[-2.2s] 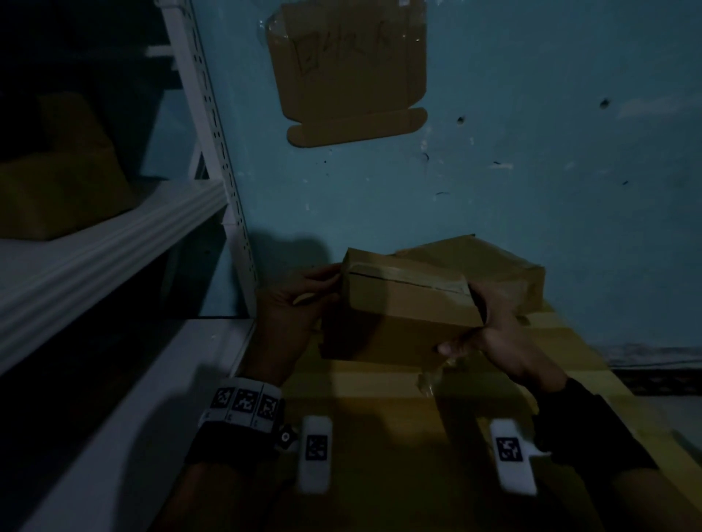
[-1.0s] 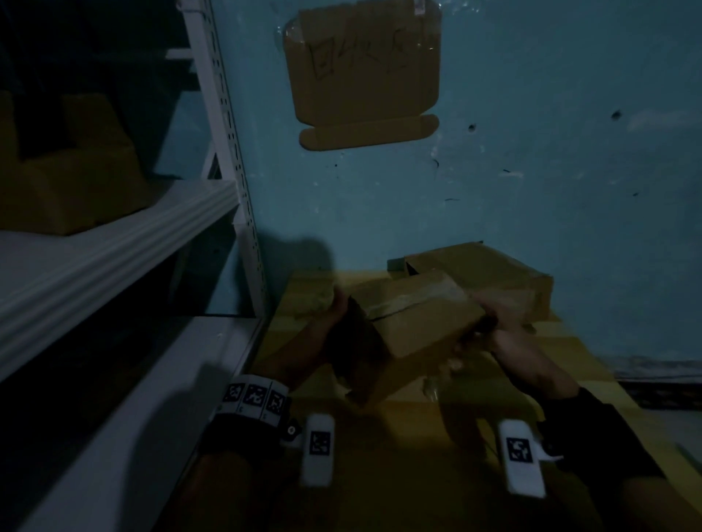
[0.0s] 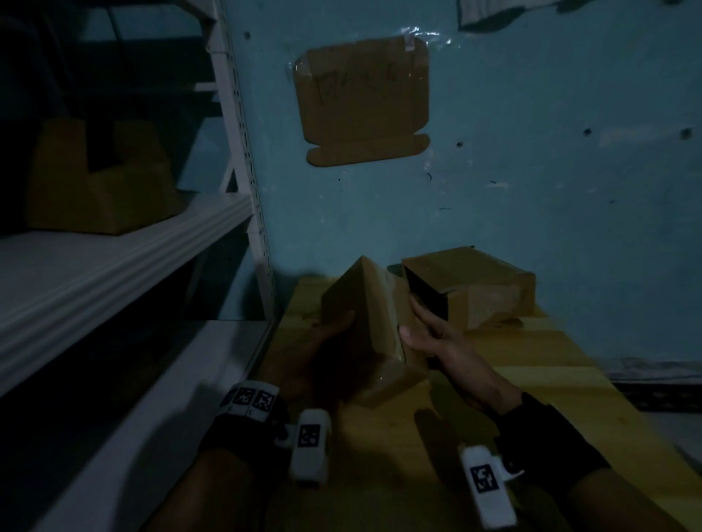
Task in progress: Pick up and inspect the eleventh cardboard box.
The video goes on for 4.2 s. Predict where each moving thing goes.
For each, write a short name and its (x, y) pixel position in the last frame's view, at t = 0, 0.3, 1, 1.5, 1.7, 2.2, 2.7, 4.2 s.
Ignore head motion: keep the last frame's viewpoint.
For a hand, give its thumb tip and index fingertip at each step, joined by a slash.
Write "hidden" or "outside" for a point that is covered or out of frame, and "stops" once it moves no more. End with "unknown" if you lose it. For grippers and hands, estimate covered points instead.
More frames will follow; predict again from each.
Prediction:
small taped brown cardboard box: (370, 329) (354, 332) (350, 324) (343, 315) (348, 311) (354, 298) (350, 303) (359, 328)
strip of clear packing tape: (389, 313) (386, 319) (389, 324) (389, 335) (397, 336) (413, 314) (406, 325) (412, 332)
left hand: (352, 316)/(365, 327) (351, 330)/(346, 328) (360, 320)/(328, 312) (371, 326)/(319, 300) (371, 322)/(307, 290) (374, 308)/(330, 285) (363, 297)/(352, 298) (363, 302)/(372, 317)
right hand: (402, 328)/(409, 289) (398, 346)/(400, 334) (390, 349)/(399, 359) (398, 359)/(398, 369) (401, 362)/(401, 365) (413, 334)/(417, 343) (400, 346)/(418, 340) (397, 351)/(413, 336)

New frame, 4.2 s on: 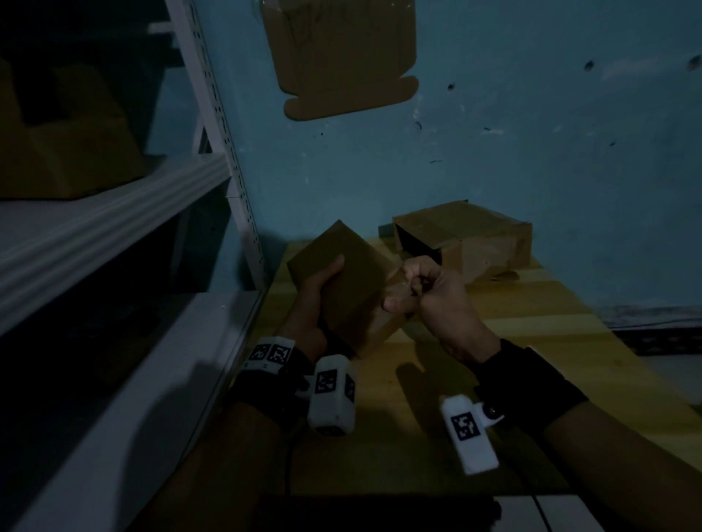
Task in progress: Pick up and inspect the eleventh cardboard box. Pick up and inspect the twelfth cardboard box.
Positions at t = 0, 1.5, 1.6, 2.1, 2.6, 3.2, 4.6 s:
small taped brown cardboard box: (349, 287) (339, 276) (339, 275) (340, 267) (346, 264) (331, 298) (363, 275)
strip of clear packing tape: (404, 287) (393, 287) (393, 288) (396, 298) (401, 301) (423, 271) (409, 290)
left hand: (351, 259)/(362, 276) (351, 255)/(337, 272) (351, 257)/(335, 273) (354, 246)/(324, 261) (360, 248)/(335, 257) (337, 296)/(332, 289) (350, 321)/(339, 235)
right hand: (389, 308)/(404, 292) (391, 289)/(407, 302) (395, 297)/(406, 302) (396, 303)/(393, 310) (401, 314)/(385, 312) (460, 286)/(442, 258) (409, 281)/(400, 298)

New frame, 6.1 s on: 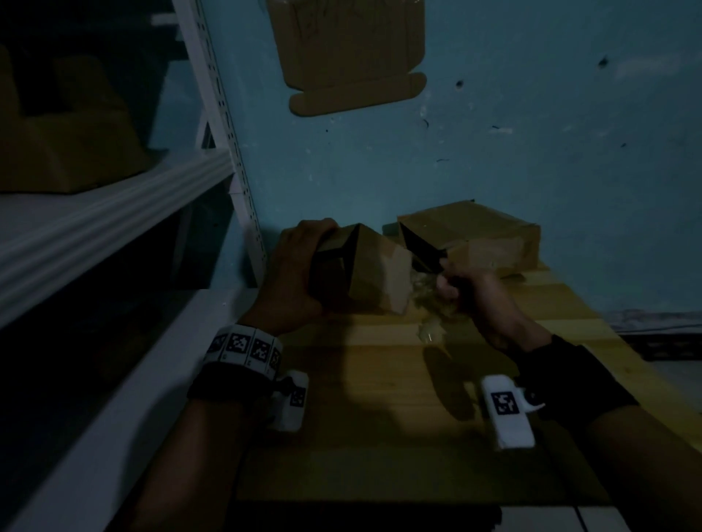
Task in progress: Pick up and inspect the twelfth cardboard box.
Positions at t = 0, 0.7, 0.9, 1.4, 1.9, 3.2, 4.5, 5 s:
small taped brown cardboard box: (360, 270) (329, 261) (341, 252) (355, 252) (351, 247) (351, 246) (379, 257) (384, 254)
strip of clear packing tape: (426, 289) (439, 273) (424, 269) (426, 271) (404, 287) (423, 314) (424, 327) (424, 327)
left hand: (350, 290)/(342, 238) (333, 284)/(327, 228) (335, 272)/(325, 219) (344, 282)/(329, 219) (352, 282)/(321, 213) (348, 288)/(309, 214) (375, 289)/(350, 217) (374, 280)/(336, 216)
right hand: (441, 264)/(450, 293) (454, 252)/(454, 283) (454, 264)/(443, 290) (437, 282)/(438, 283) (424, 282)/(418, 289) (429, 325)/(440, 328) (445, 260)/(428, 269) (447, 237)/(413, 242)

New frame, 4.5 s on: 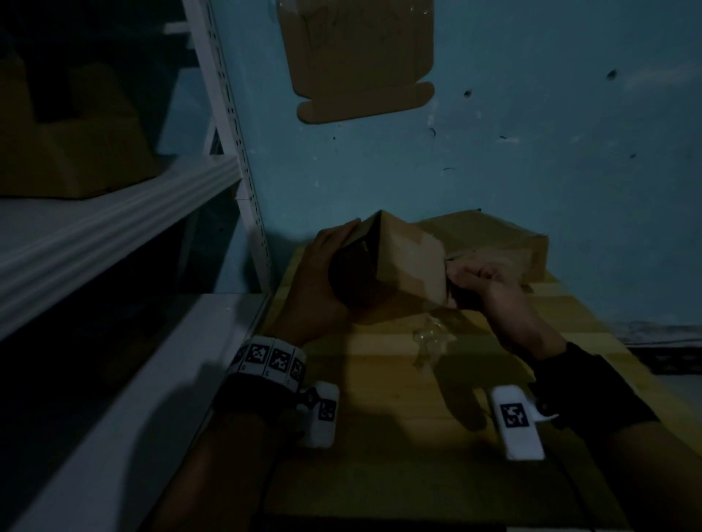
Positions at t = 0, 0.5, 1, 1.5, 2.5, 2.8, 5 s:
small taped brown cardboard box: (386, 267) (392, 264) (392, 276) (393, 274) (382, 249) (392, 259) hidden
left hand: (382, 299)/(357, 226) (381, 291)/(343, 226) (392, 278)/(349, 229) (377, 281)/(324, 230) (351, 244)/(350, 231) (358, 263)/(355, 241) unknown
right hand: (453, 271)/(435, 280) (455, 249)/(420, 253) (444, 263)/(424, 274) (448, 262)/(437, 266) (451, 251)/(432, 261) (433, 253)/(420, 260) unknown

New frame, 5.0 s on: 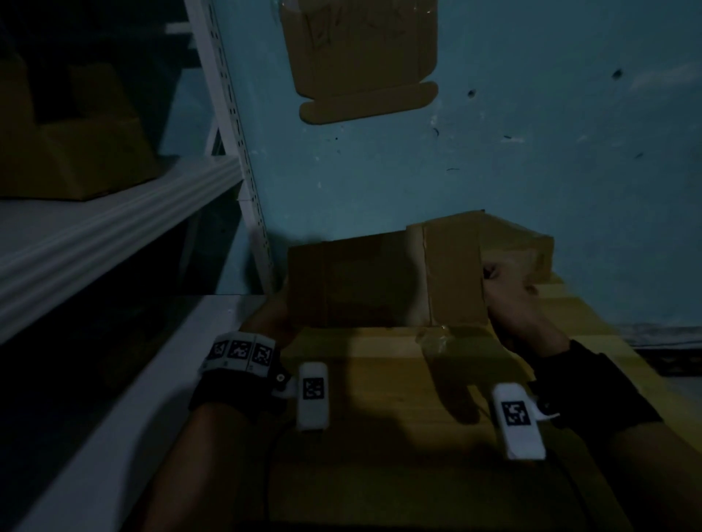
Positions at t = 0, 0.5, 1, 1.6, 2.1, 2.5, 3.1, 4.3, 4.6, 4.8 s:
small taped brown cardboard box: hidden hidden (441, 232) (409, 232) (401, 253) (395, 239) (384, 240) (504, 176) (494, 147) (464, 211)

